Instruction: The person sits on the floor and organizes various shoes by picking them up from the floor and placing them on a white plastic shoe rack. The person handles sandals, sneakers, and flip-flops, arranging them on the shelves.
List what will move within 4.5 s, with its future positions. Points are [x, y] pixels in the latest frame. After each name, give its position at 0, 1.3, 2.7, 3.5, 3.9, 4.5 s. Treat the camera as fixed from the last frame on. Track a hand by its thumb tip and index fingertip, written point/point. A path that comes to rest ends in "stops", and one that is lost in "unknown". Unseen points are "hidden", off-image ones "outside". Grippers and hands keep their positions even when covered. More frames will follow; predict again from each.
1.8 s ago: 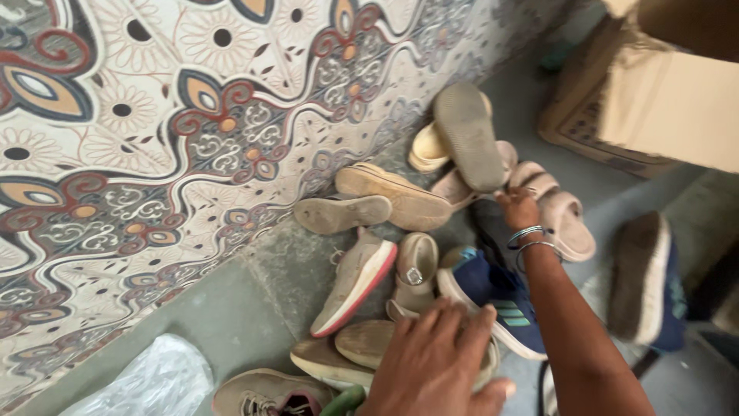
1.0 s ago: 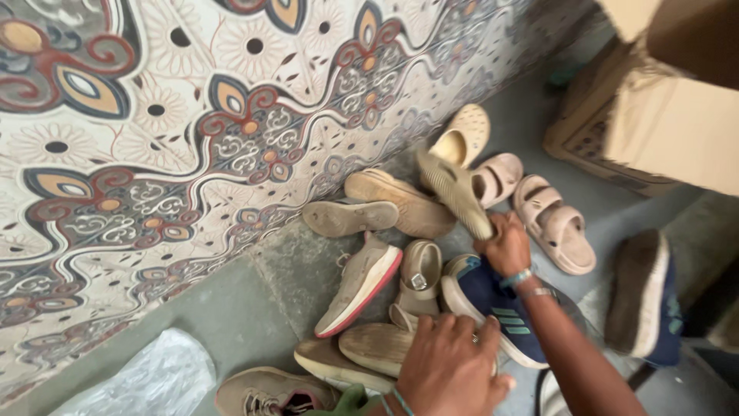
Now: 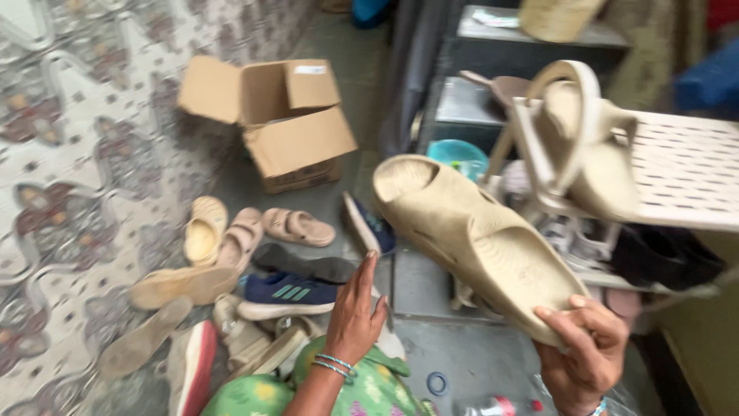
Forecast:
beige slide sandal: [479, 246] [687, 164] hidden hidden hidden hidden
navy sneaker with teal stripes: [291, 296] [291, 296] [291, 296] [318, 298] [367, 312] [439, 330]
left hand: [384, 298]/[368, 252] [477, 349]/[480, 308] [214, 277]/[207, 282] [327, 284]/[322, 269] [333, 280]/[326, 265] [349, 292]/[342, 271]
right hand: [524, 325]/[545, 313] [659, 242]/[684, 204] [338, 314]/[332, 295] [320, 316]/[321, 307] [370, 329]/[367, 318] [452, 323]/[455, 315]

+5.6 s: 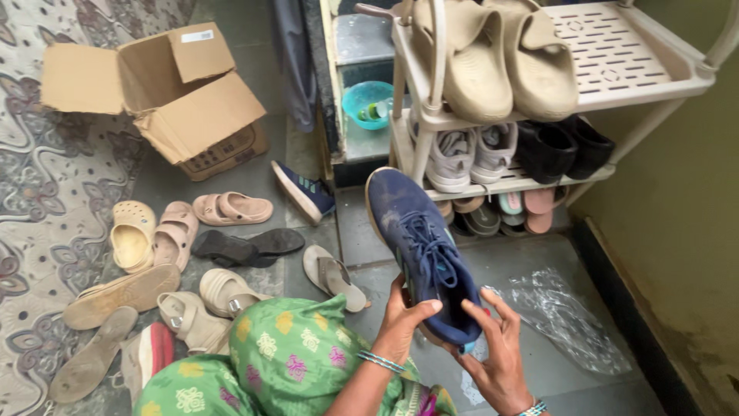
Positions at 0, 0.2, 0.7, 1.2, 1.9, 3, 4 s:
navy sneaker with teal stripes: [423, 254] [442, 263] [500, 242] [599, 166] [622, 142] [619, 118] hidden
left hand: [436, 303]/[414, 268] [446, 313]/[424, 274] [494, 312]/[465, 259] [514, 305]/[503, 257] [504, 299]/[493, 258] [478, 298]/[467, 269] [443, 294]/[435, 271]
right hand: [454, 348]/[466, 306] [455, 358]/[475, 308] [504, 337]/[523, 314] [605, 224]/[636, 200] [641, 184]/[673, 160] [627, 128]/[664, 101] [563, 195]/[585, 180]

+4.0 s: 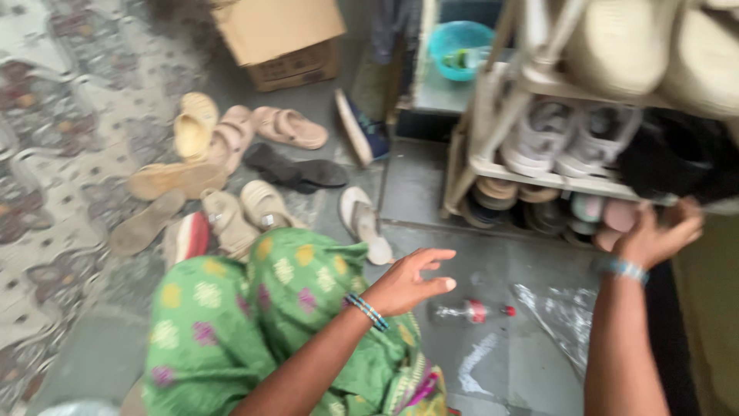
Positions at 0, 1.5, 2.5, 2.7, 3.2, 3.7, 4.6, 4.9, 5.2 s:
navy sneaker with teal stripes: [361, 127] [361, 127] [360, 160] [359, 189] [406, 207] [585, 283] [734, 149] [724, 139] [703, 132]
left hand: [450, 285]/[451, 256] [227, 162]/[229, 148] [291, 194]/[287, 181] [293, 201]/[290, 188] [291, 191]/[295, 180] [418, 240]/[427, 223] [425, 248]/[431, 231] [427, 251]/[434, 234] [427, 253]/[431, 237]
right hand: [641, 212]/[680, 202] [374, 166]/[389, 154] [362, 196]/[372, 197] [376, 226]/[388, 222] [444, 272]/[452, 259] [602, 370]/[628, 370] outside outside [699, 133]/outside

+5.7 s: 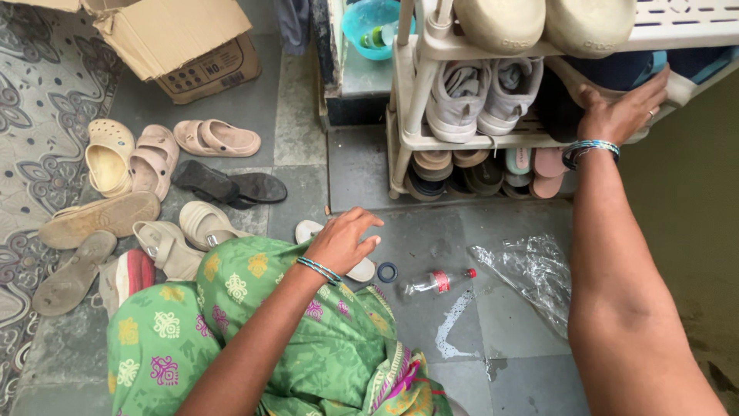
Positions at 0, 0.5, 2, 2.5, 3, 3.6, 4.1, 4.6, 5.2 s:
beige lace-up sneaker with pink lining: outside outside outside [151, 390] [170, 259] [185, 215] stops
white sneaker with navy trim: [175, 290] [175, 290] [175, 290] [182, 270] [225, 177] [251, 174] stops
grey and white flip-flop: [337, 253] [337, 253] [337, 253] [337, 253] [337, 253] [337, 253] [337, 253] [338, 229] [415, 245]
left hand: [376, 241]/[378, 223] [327, 222]/[329, 200] [193, 378]/[188, 379] [186, 340]/[181, 343] [134, 254]/[142, 261] [204, 258]/[207, 253] [200, 259]/[206, 255] [185, 254]/[193, 250] [294, 166]/[293, 146]
right hand: [584, 99]/[670, 65] [555, 176]/[597, 152] [254, 275]/[211, 258] [242, 257]/[206, 240] [272, 189]/[264, 158] [342, 220]/[344, 217] [361, 259]/[369, 249] [354, 231]/[355, 235] [445, 247]/[447, 238]

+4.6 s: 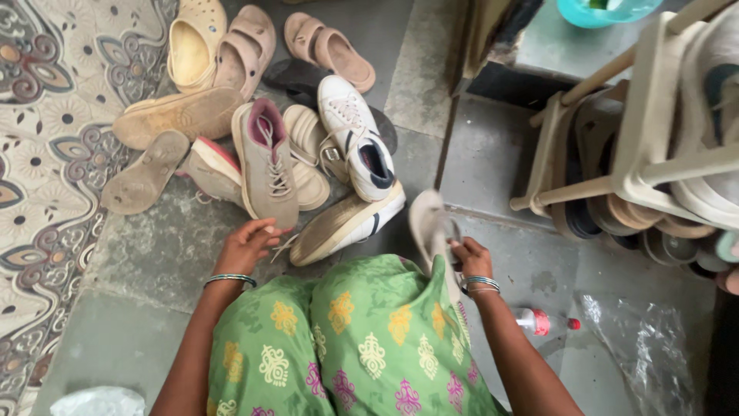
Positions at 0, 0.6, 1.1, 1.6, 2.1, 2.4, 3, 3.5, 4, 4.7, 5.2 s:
white sneaker with navy trim: [357, 136] [357, 136] [357, 136] [357, 136] [357, 136] [357, 136] [365, 157] [442, 189] [502, 211] [618, 240] [622, 262]
grey and white flip-flop: [434, 235] [534, 295] [587, 309] [523, 279] [500, 278] stops
left hand: [267, 230]/[273, 222] [517, 231]/[520, 193] [529, 334]/[529, 298] [482, 230]/[465, 198] [232, 146]/[233, 126] [192, 134]/[185, 116] [220, 114]/[217, 100] [245, 115]/[250, 104] [332, 161]/[332, 146] [570, 377]/[551, 268] outside
right hand: [454, 244]/[452, 249] [564, 305]/[570, 296] [589, 316]/[590, 314] [526, 291]/[528, 292] [434, 260]/[431, 254] [372, 215]/[374, 200] [377, 207]/[393, 195] [444, 232]/[453, 237] [515, 292]/[527, 285] outside [646, 404]/[678, 401]

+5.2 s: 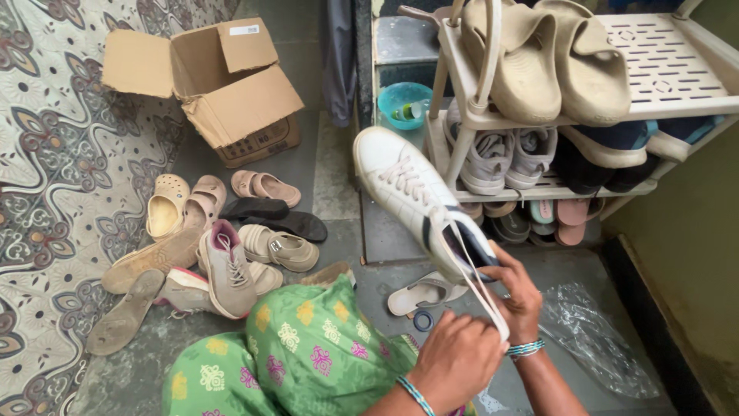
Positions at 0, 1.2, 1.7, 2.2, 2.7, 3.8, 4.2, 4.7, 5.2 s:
white sneaker with navy trim: [421, 206] [632, 101] [730, 50] hidden hidden hidden hidden hidden hidden
white sneaker with navy trim: [327, 277] [327, 277] [327, 277] [327, 277] hidden [314, 297] [327, 300] [347, 279] [348, 283]
left hand: [503, 348]/[490, 348] [475, 276]/[495, 235] [447, 275]/[456, 238] [421, 275]/[424, 245] [335, 233]/[333, 207] [185, 222]/[192, 214] [188, 221]/[195, 214] [200, 216]/[208, 209] [182, 223]/[189, 218]
right hand: [475, 284]/[483, 270] [677, 204]/[719, 189] outside unknown

